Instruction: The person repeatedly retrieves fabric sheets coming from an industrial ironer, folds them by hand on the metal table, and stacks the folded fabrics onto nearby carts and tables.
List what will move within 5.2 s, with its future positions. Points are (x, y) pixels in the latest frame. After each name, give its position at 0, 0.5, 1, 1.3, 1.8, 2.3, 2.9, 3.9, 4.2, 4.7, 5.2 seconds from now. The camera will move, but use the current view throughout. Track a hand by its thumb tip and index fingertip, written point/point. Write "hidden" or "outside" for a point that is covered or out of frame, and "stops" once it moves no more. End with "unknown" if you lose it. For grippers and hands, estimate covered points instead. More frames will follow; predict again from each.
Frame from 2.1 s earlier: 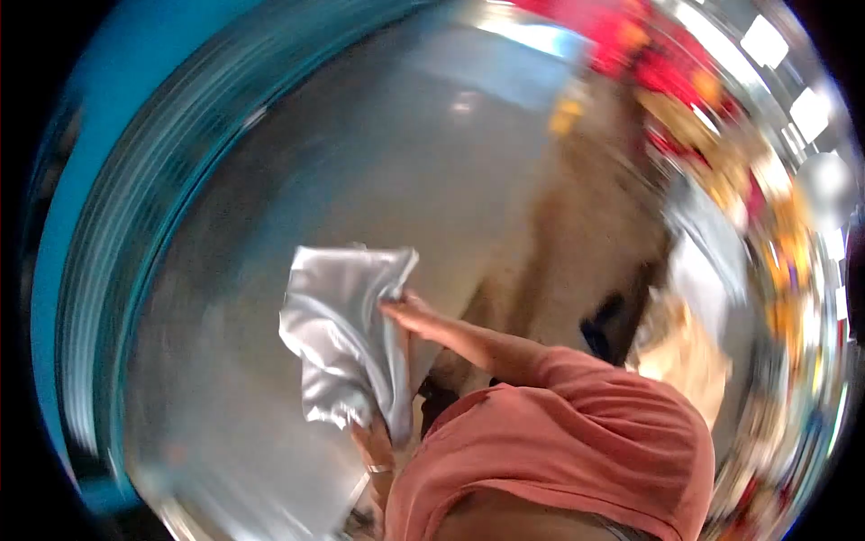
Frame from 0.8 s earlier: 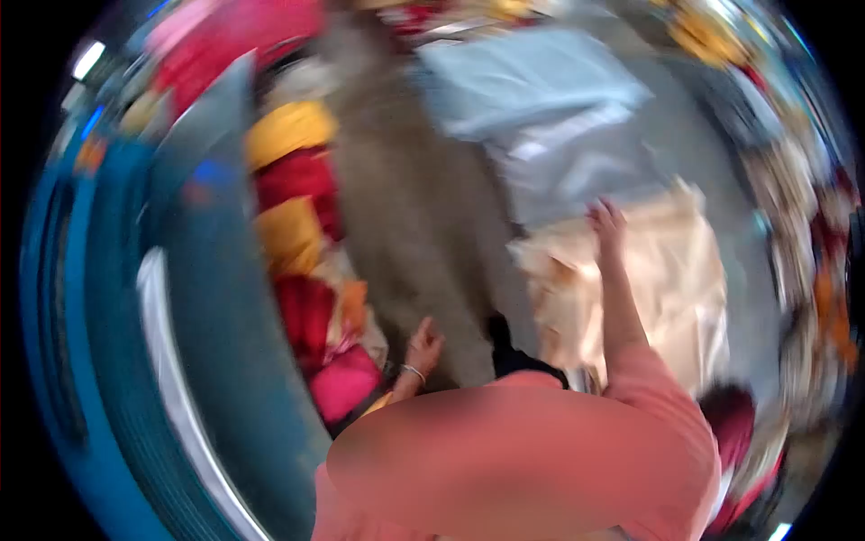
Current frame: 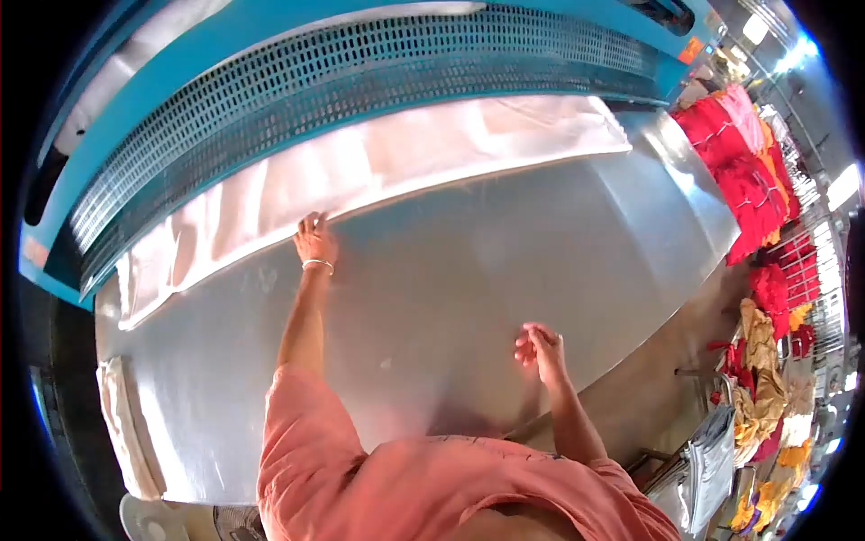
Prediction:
pale pink satin sheet: (345, 169) (368, 216) (506, 291) (468, 297) (460, 379) (370, 364) (490, 316) (487, 312) (450, 461) hidden hidden
left hand: (329, 231)/(327, 214) (363, 334)/(367, 321) (306, 452)/(302, 435) (485, 403)/(483, 387) (293, 346)/(304, 352) (229, 353)/(222, 351) (385, 394)/(363, 380) (412, 359)/(395, 363) (446, 481)/(414, 472) outside unknown
right hand: (534, 327)/(525, 327) (536, 313)/(525, 315) (624, 284)/(616, 278) (698, 254)/(697, 253) (481, 372)/(471, 354) (489, 370)/(480, 358) (599, 340)/(597, 341) (564, 248)/(552, 246) (522, 337)/(506, 338) outside outside

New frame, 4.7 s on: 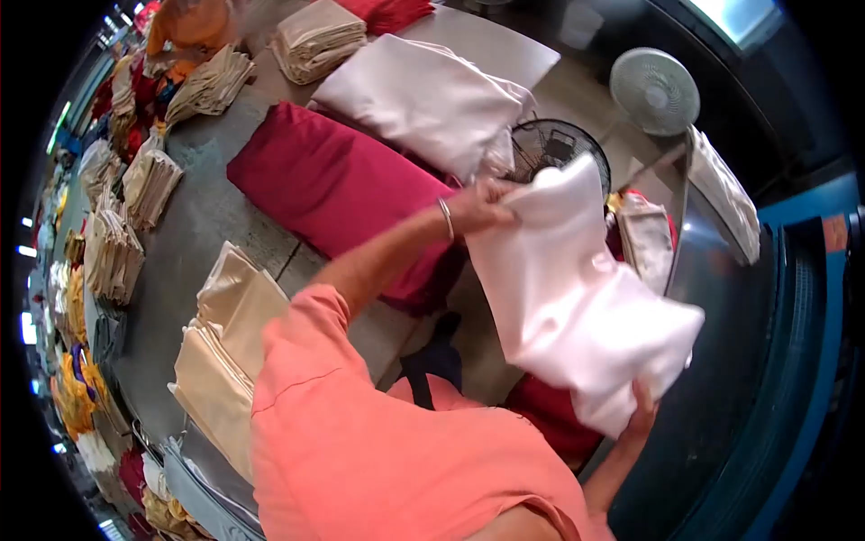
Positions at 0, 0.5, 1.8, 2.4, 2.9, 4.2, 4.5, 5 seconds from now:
pale pink satin sheet: (574, 298) (409, 59) (596, 266) stops
light grey fabric sheet: hidden hidden (706, 489) (706, 489) (701, 499) (628, 537) (644, 515) (631, 521)
left hand: (517, 223)/(533, 207) (339, 40)/(327, 20) (609, 496)/(611, 500) (682, 490)/(680, 490) (694, 497)/(694, 496) outside (692, 441)/(692, 435) (669, 485)/(668, 485)
right hand: (635, 382)/(643, 368) (504, 124)/(501, 124) outside outside outside outside outside outside

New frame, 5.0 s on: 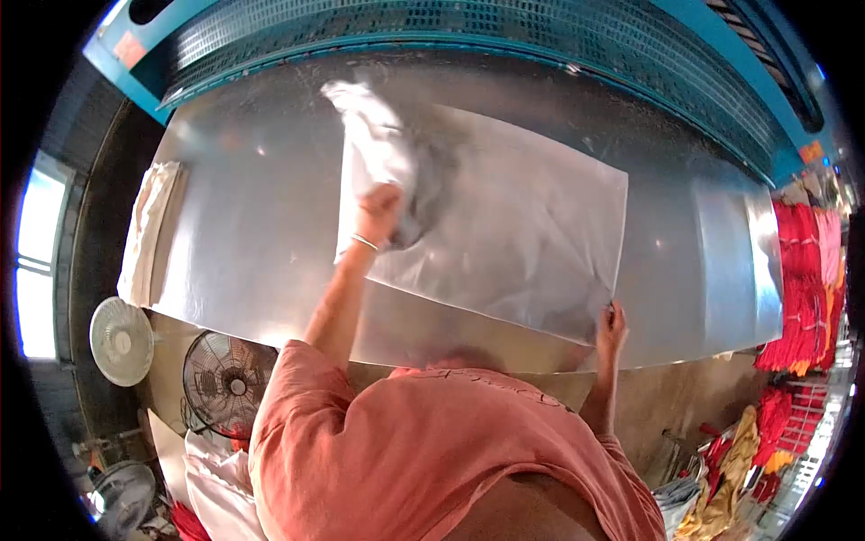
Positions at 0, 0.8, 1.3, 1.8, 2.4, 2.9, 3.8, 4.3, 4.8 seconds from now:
light grey fabric sheet: (480, 216) (506, 214) (474, 226) (586, 419) outside outside hidden hidden hidden
pale pink satin sheet: hidden hidden hidden hidden hidden (699, 239) (470, 66) (526, 123) (552, 213)
left hand: (393, 205)/(395, 203) (497, 311)/(487, 302) (416, 292)/(413, 280) (552, 416)/(561, 389) outside (543, 447)/(548, 438) (459, 105)/(464, 94) (426, 255)/(436, 249) (369, 299)/(379, 287)
right hand: (607, 310)/(611, 304) (536, 276)/(526, 253) (516, 245)/(508, 250) (584, 453)/(577, 447) outside outside (591, 276)/(583, 273) (604, 267)/(591, 265) (676, 332)/(694, 323)

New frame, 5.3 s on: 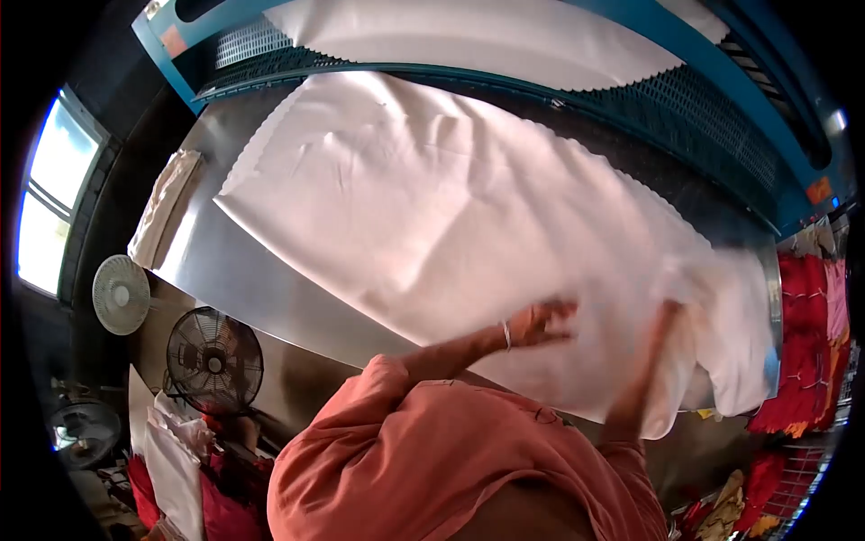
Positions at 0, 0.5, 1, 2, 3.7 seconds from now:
pale pink satin sheet: (487, 237) (385, 212) (435, 213) (499, 238) hidden
left hand: (566, 338)/(574, 307) (249, 212)/(240, 227) (426, 214)/(418, 208) (346, 195)/(364, 165) outside/(151, 540)
right hand: (660, 276)/(675, 266) (475, 305)/(475, 292) (479, 308)/(477, 299) (700, 305)/(684, 288) (133, 452)/(135, 448)

